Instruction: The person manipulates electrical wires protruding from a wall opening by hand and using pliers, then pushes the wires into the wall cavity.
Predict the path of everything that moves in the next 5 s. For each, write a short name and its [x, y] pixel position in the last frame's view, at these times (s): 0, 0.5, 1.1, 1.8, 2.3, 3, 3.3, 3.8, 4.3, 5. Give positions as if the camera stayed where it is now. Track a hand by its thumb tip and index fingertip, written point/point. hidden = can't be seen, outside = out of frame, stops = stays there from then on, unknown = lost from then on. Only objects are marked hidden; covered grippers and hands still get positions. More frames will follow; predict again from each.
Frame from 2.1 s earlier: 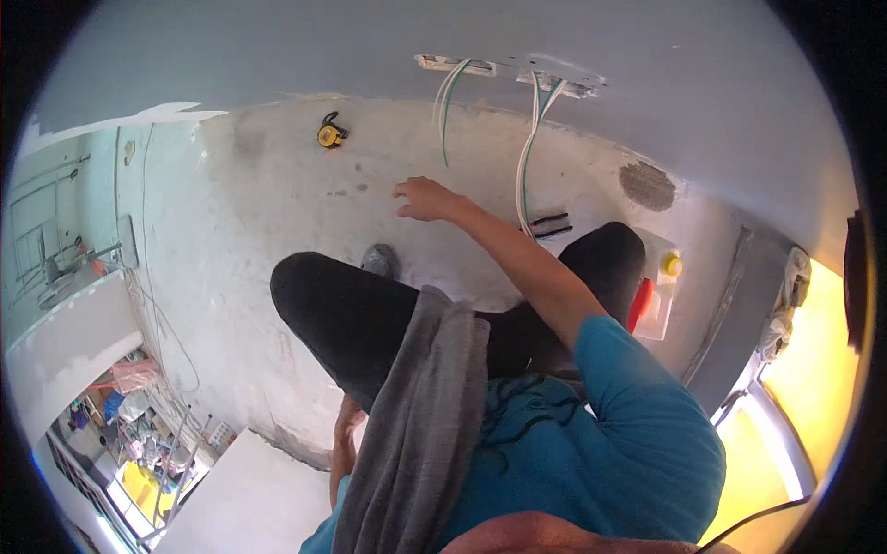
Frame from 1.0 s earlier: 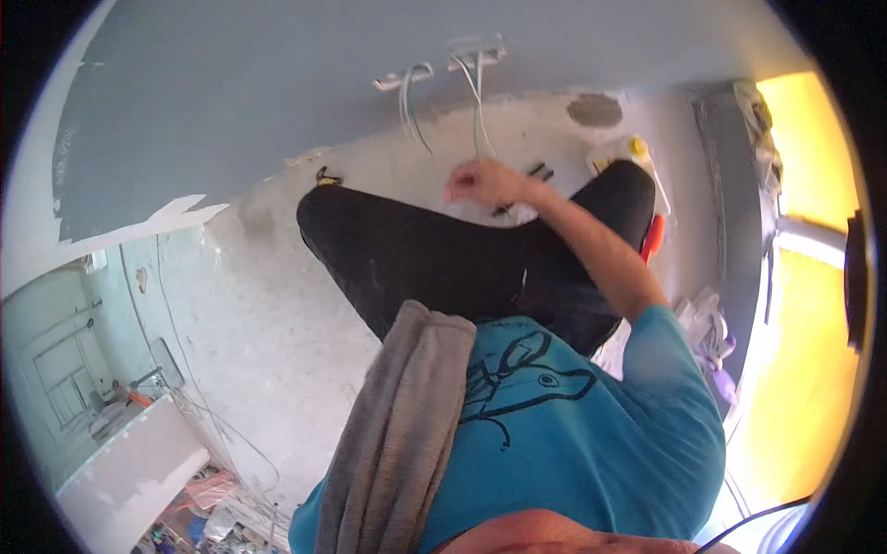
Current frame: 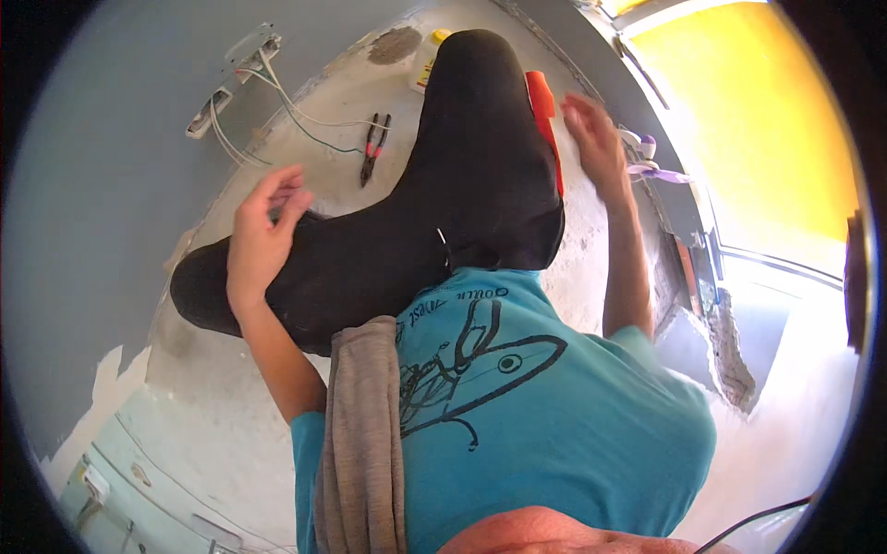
bunch of white and green wires: [291, 108] [291, 108] [291, 108] [291, 108] [291, 108] [294, 101] [297, 99] [295, 95] [271, 124] [284, 136]
left hand: [305, 192]/[297, 169] [492, 164]/[498, 121] [481, 180]/[498, 152] [418, 213]/[424, 188] [478, 197]/[498, 149] [276, 118]/[266, 111] [286, 87]/[274, 81] [279, 74]/[269, 63] [263, 91]/[265, 90] [270, 84]/[270, 83]
right hand: [565, 116]/[564, 96] [554, 235]/[551, 185] [534, 207]/[526, 176] [506, 208]/[483, 196] [518, 66]/[503, 54] [285, 91]/[290, 84] [295, 99]/[295, 97] [293, 91]/[288, 97] [301, 107]/[298, 115] [380, 149]/[378, 145]

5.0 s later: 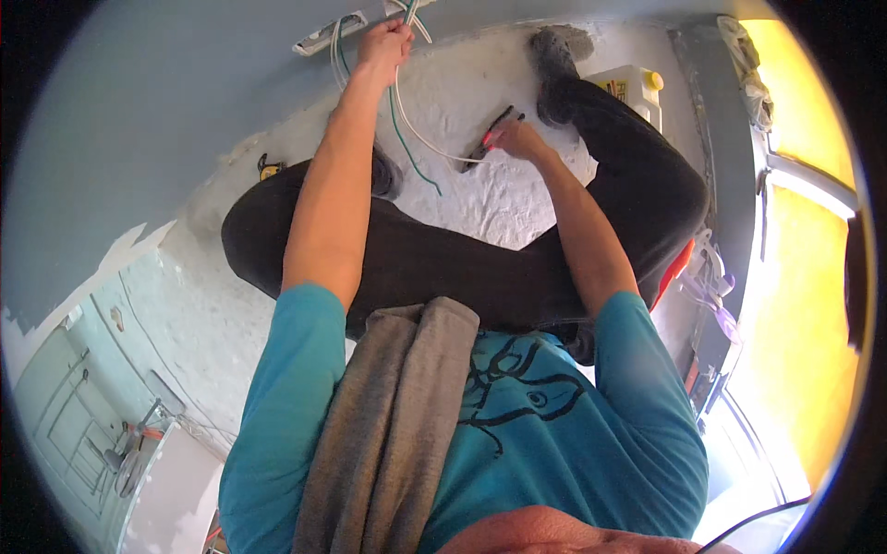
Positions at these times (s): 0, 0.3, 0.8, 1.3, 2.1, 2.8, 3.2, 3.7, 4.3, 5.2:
red and black pliers: [486, 141] [486, 141] [486, 141] [486, 141] [479, 140] [522, 126] [459, 103] [442, 125] [449, 77] [462, 62]
bunch of white and green wires: [396, 94] [396, 86] [398, 75] [429, 84] [422, 81] [415, 67] [413, 61] [402, 69] [414, 66] [428, 71]
left hand: [403, 29]/[403, 26] [406, 31]/[403, 27] [403, 30]/[395, 28] [422, 30]/[416, 31] [418, 32]/[413, 32] [408, 24]/[403, 31] [413, 27]/[408, 35] [401, 81]/[410, 84] [395, 102]/[396, 99] [425, 128]/[436, 136]
right hand: [488, 145]/[487, 137] [500, 147]/[488, 133] [501, 144]/[492, 133] [496, 146]/[488, 136] [487, 142]/[481, 131] [529, 142]/[547, 137] [471, 129]/[474, 131] [432, 152]/[441, 151] [425, 87]/[418, 90] [430, 77]/[429, 76]

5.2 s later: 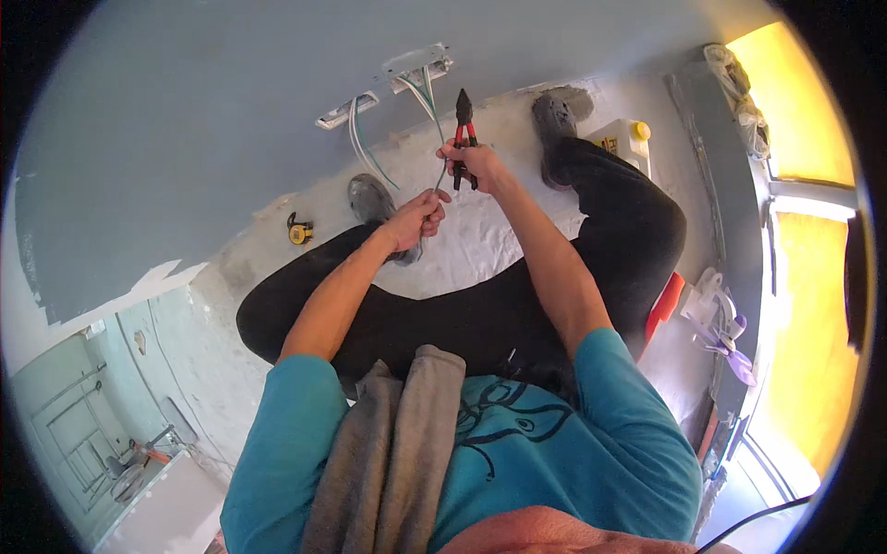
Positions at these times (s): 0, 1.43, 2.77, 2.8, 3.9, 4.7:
red and black pliers: [464, 136] [468, 149] [474, 155] [471, 155] [517, 149] [482, 135]
bunch of white and green wires: [442, 141] [446, 159] [449, 145] [447, 144] [403, 99] [420, 86]
left hand: [441, 195]/[451, 202] [462, 218]/[468, 224] [449, 211]/[454, 196] [444, 211]/[450, 194] [427, 112]/[423, 94] [434, 101]/[421, 85]
right hand: [445, 146]/[445, 146] [448, 164]/[452, 164] [454, 167]/[453, 171] [451, 167]/[451, 171] [512, 160]/[524, 181] [489, 149]/[499, 153]

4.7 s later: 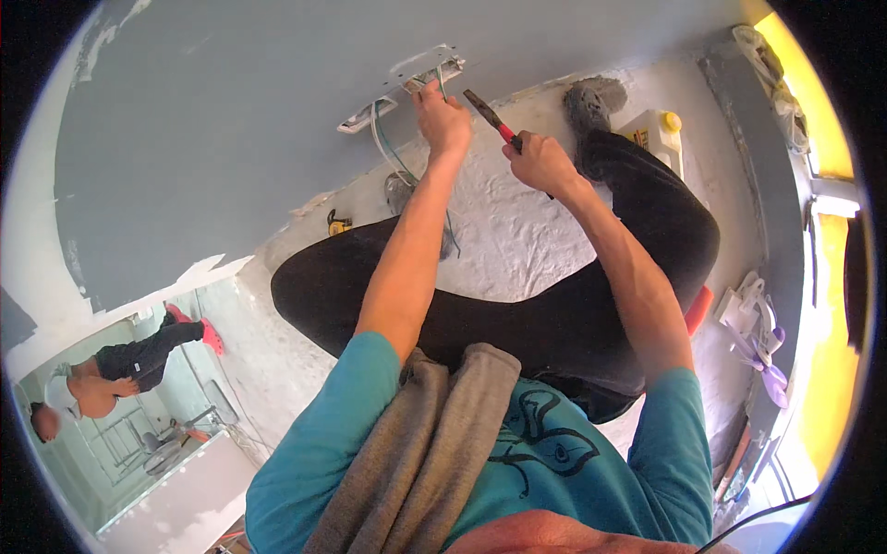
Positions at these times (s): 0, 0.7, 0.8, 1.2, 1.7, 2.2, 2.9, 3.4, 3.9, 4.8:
red and black pliers: [504, 132] [508, 125] [506, 123] [493, 115] [478, 106] [479, 105] [477, 105] [472, 84] [482, 107] [480, 104]
bunch of white and green wires: [438, 86] [448, 108] [449, 106] [447, 113] [447, 114] [452, 110] [451, 112] [443, 107] [444, 111] [447, 112]
left hand: [453, 100]/[439, 85] [448, 100]/[451, 103] [445, 98]/[447, 102] [439, 98]/[442, 103] [440, 99]/[443, 102] [441, 97]/[441, 103] [444, 100]/[444, 107] stops
right hand: [509, 146]/[523, 150] [513, 138]/[520, 142] [510, 133]/[517, 136] [500, 126]/[502, 122] [483, 119]/[483, 109] [486, 116]/[484, 108] [484, 117]/[485, 109] [486, 87]/[503, 81] [491, 119]/[493, 115] [491, 119]/[493, 113]

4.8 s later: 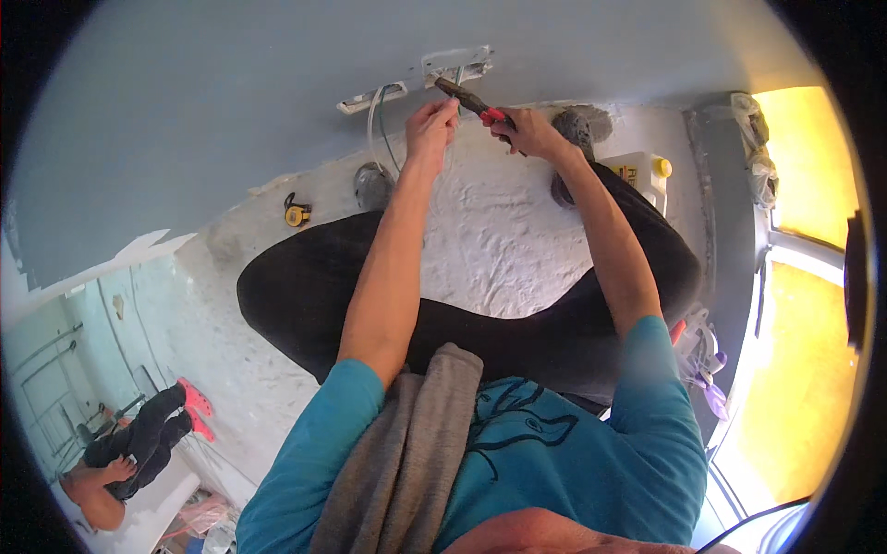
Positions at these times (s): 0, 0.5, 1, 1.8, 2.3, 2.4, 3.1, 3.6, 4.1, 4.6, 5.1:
red and black pliers: [484, 112] [478, 117] [477, 115] [488, 95] [469, 121] [461, 120] [511, 130] [510, 160] [495, 154] [493, 144] [493, 141]
right hand: [492, 129]/[493, 123] [484, 133]/[482, 122] [483, 129]/[479, 116] [520, 107]/[525, 103] [472, 140]/[474, 128] [459, 139]/[459, 131] [523, 146]/[535, 151] [510, 180]/[507, 180] [506, 175]/[504, 171] [501, 162]/[505, 156] [502, 159]/[507, 153]

